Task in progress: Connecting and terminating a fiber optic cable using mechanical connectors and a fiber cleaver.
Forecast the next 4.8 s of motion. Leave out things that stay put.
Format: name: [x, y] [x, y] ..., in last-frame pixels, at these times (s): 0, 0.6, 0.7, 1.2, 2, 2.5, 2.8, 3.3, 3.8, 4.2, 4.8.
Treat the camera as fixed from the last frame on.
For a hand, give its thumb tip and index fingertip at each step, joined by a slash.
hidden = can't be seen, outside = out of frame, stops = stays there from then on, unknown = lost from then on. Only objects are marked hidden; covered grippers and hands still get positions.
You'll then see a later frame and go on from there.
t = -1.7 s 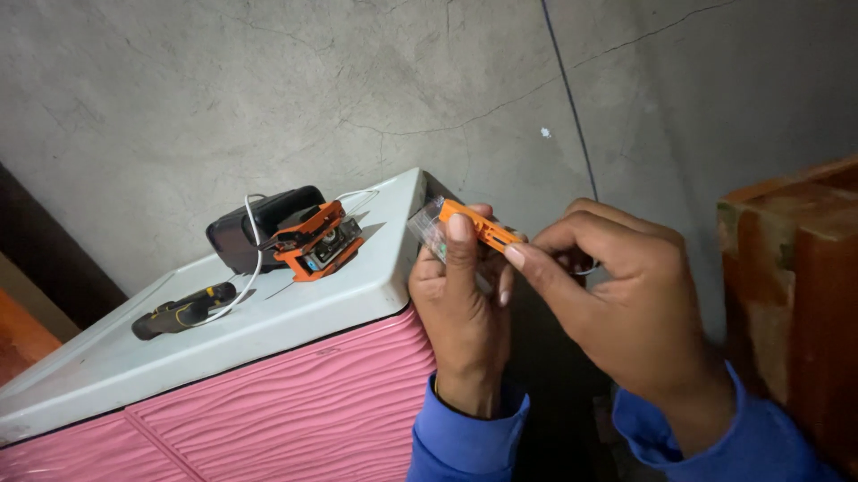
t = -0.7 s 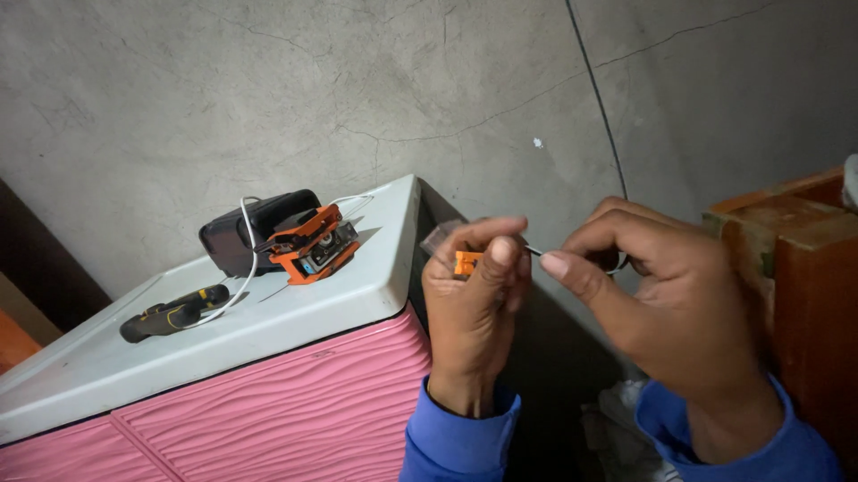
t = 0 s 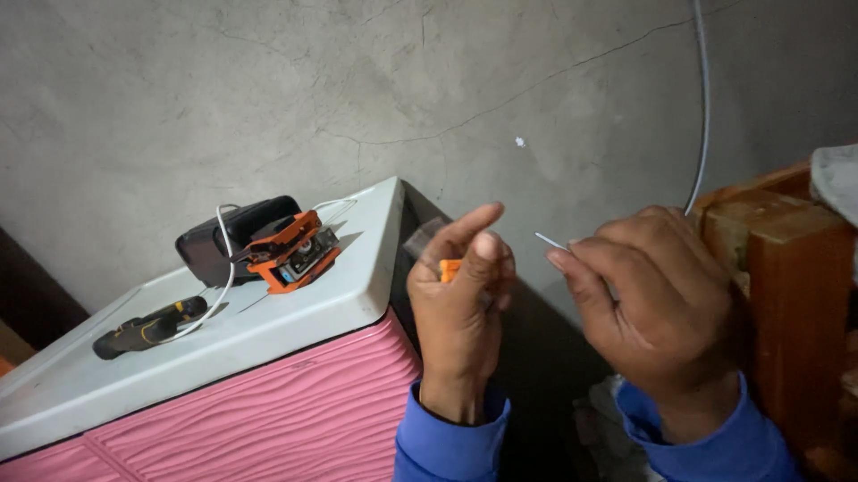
orange fiber length guide holder: [452, 270] [462, 248] [468, 229] [435, 214] [191, 273] stops
black fiber optic cable: [560, 246] [587, 235] [573, 208] [503, 139] [450, 139] [500, 130] [524, 155] [573, 98] [611, 54] [599, 76] [577, 107]
small clear plastic packet: [424, 240] [398, 227] [452, 248] [360, 220] [127, 213] [405, 194] [449, 174] [546, 88] [513, 123] [524, 87] [525, 118]
green and white fiber connector: hidden hidden [465, 259] [366, 236] hidden hidden hidden hidden [512, 131] [526, 125] [521, 119]
small orange cable clamp: hidden hidden [487, 260] hidden hidden hidden hidden hidden [534, 144] hidden hidden
left hand: [460, 230]/[477, 236] [432, 220]/[449, 225] [410, 211]/[445, 210] [331, 196]/[363, 170] [196, 235]/[172, 233] [395, 185]/[394, 172] [437, 181]/[431, 189] [533, 115]/[551, 100] [471, 82]/[491, 86] [524, 89]/[516, 76] [502, 97]/[519, 117]
right hand: [549, 254]/[581, 256] [579, 241]/[601, 249] [575, 217]/[592, 228] [500, 164]/[494, 164] [426, 154]/[430, 163] [444, 154]/[424, 151] [460, 179]/[456, 177] [558, 56]/[543, 97] [579, 67]/[596, 68] [547, 78]/[542, 71] [527, 122]/[520, 98]

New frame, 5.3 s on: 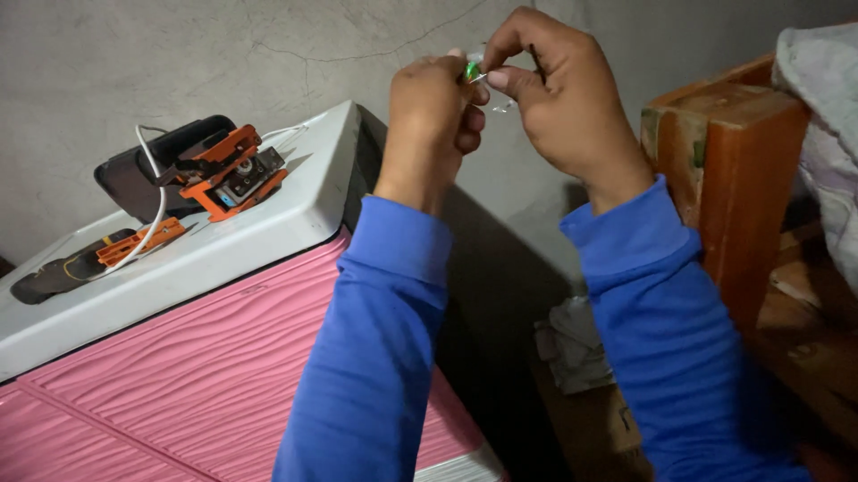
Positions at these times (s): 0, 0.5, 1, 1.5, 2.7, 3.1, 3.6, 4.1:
black fiber optic cable: [535, 59] [540, 69] [541, 37] [531, 87] [532, 118] [531, 123] [525, 130] [531, 133]
small clear plastic packet: [483, 78] [469, 69] [480, 40] hidden hidden hidden hidden hidden
green and white fiber connector: [471, 72] [462, 71] [474, 48] hidden hidden hidden hidden hidden
left hand: [452, 44]/[465, 67] [441, 43]/[457, 61] [459, 26]/[464, 38] [475, 58]/[457, 39] [465, 78]/[458, 62] [481, 88]/[479, 69] [477, 76]/[468, 61] [465, 65]/[472, 54]
right hand: [486, 69]/[493, 71] [480, 75]/[477, 66] [524, 20]/[487, 46] [513, 66]/[481, 66] [520, 101]/[495, 100] [513, 103]/[492, 100] [511, 107]/[490, 107] [511, 107]/[493, 107]

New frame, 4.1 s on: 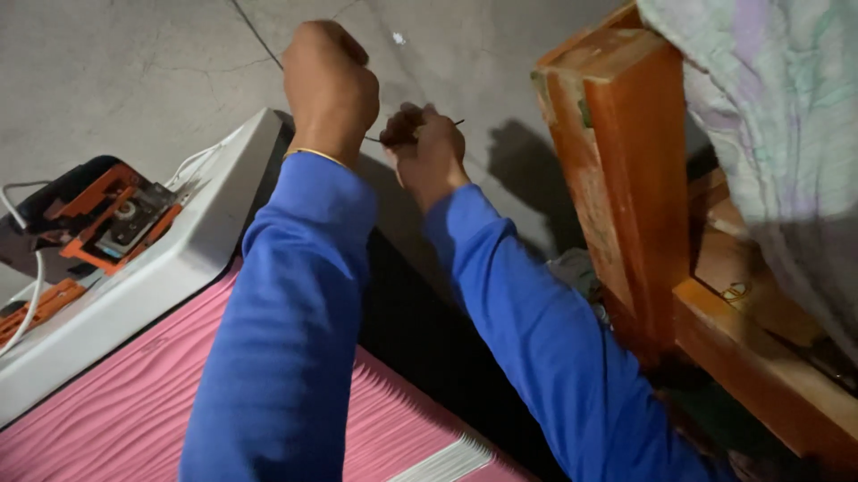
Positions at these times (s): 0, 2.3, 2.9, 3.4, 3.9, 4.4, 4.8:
black fiber optic cable: [457, 123] [204, 170] [210, 276] [178, 332] [190, 314] [204, 332] [179, 338]
green and white fiber connector: hidden outside [214, 449] [198, 430] [191, 447] [195, 445] [186, 437]
small orange cable clamp: hidden hidden [263, 362] [244, 327] [242, 317] [253, 333] [237, 332]
left hand: [361, 77]/[364, 65] [317, 454]/[330, 441] [247, 378]/[261, 353] [228, 357]/[240, 340] [234, 345]/[235, 322] [253, 349]/[248, 331] [244, 344]/[247, 331]
right hand: [430, 102]/[410, 109] [214, 177]/[190, 141] [235, 286]/[228, 254] [194, 353]/[178, 327] [200, 341]/[203, 323] [225, 349]/[204, 326] [200, 355]/[174, 332]

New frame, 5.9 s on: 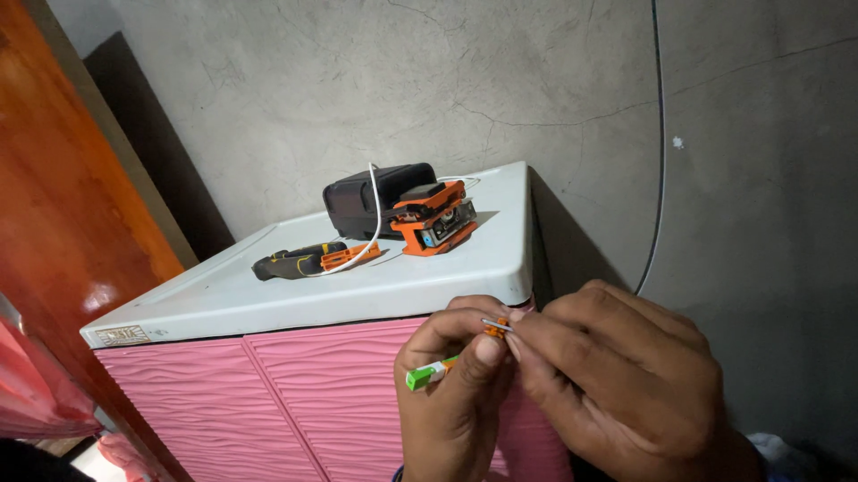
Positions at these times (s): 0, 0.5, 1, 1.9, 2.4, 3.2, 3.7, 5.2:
black fiber optic cable: [504, 328] [508, 333] [504, 318] [517, 319] [517, 317] [514, 330] [512, 341] [514, 346]
green and white fiber connector: [429, 375] [427, 372] [429, 364] [440, 380] [451, 387] [450, 392] [472, 421] [436, 396]
small orange cable clamp: [493, 332] [488, 320] [490, 307] [505, 306] [509, 307] [502, 318] [503, 332] [504, 339]
left hand: [491, 340]/[494, 329] [479, 331]/[488, 324] [494, 327]/[497, 305] [501, 323]/[512, 303] [506, 322]/[504, 303] [499, 330]/[494, 313] [499, 335]/[491, 317] [495, 344]/[505, 338]
right hand: [510, 336]/[519, 313] [509, 340]/[525, 331] [501, 339]/[521, 320] [507, 331]/[529, 320] [509, 349]/[522, 321] [510, 355]/[525, 332] [516, 378]/[522, 346] [518, 362]/[526, 344]

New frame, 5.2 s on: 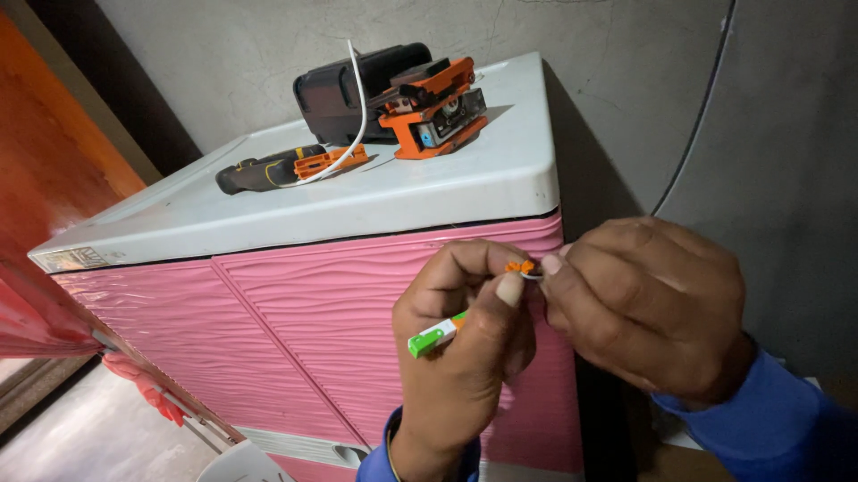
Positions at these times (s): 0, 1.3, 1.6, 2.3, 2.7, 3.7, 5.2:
orange fiber length guide holder: [330, 162] [330, 162] [330, 162] [330, 162] [330, 162] [330, 162] outside
black fiber optic cable: [536, 277] [544, 270] [559, 262] [601, 277] [614, 270] [593, 204] outside
green and white fiber connector: [437, 335] [442, 343] [457, 317] [499, 318] [488, 313] [460, 274] [270, 21]
small orange cable clamp: [520, 268] [527, 260] [543, 253] [585, 268] [588, 260] [563, 177] outside
left hand: [510, 274]/[522, 266] [515, 277]/[525, 255] [535, 264]/[561, 240] [591, 282]/[594, 268] [584, 270]/[608, 255] [556, 185]/[578, 184] outside
right hand: [538, 296]/[555, 275] [553, 275]/[562, 265] [583, 275]/[580, 268] [636, 263]/[601, 280] [673, 272]/[606, 285] [621, 235]/[585, 222] outside

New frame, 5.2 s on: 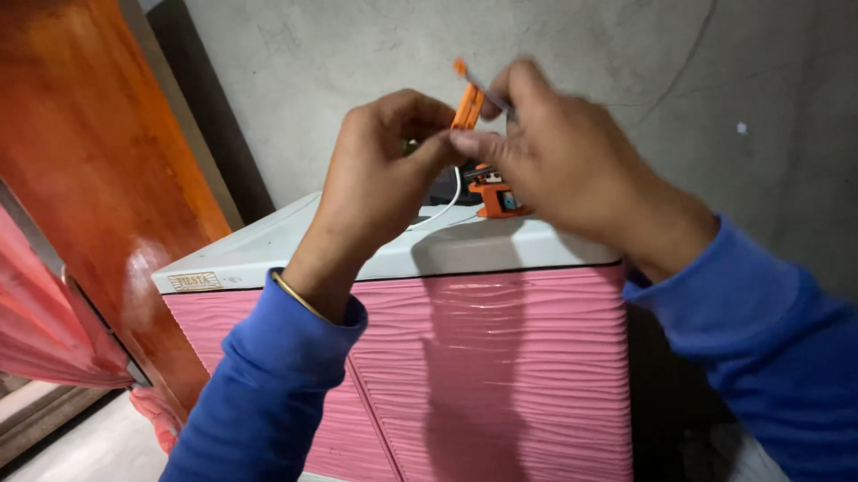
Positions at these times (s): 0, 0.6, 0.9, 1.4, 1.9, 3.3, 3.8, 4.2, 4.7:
orange fiber length guide holder: [468, 110] [547, 166] [571, 162] [526, 151] [541, 171] [562, 214] [555, 233] [521, 114] hidden
black fiber optic cable: [493, 98] [578, 74] [608, 79] [602, 129] [571, 192] [606, 243] [621, 258] [609, 143] [501, 92]
green and white fiber connector: [410, 147] [454, 196] [493, 209] [457, 193] [469, 217] [529, 252] [531, 285] [484, 178] hidden
small orange cable clamp: [461, 67] [576, 47] [607, 49] [584, 106] [553, 174] hidden hidden hidden hidden
left hand: [454, 136]/[451, 129] [524, 190]/[527, 173] [561, 197]/[562, 171] [507, 144]/[513, 140] [537, 182]/[533, 180] [562, 208]/[563, 202] [568, 240]/[569, 230] [513, 118]/[511, 121] outside
right hand: [484, 137]/[509, 121] [556, 112]/[552, 117] [603, 106]/[591, 121] [598, 166]/[604, 155] [577, 201]/[581, 183] [604, 230]/[606, 208] [791, 319]/[796, 300] unknown

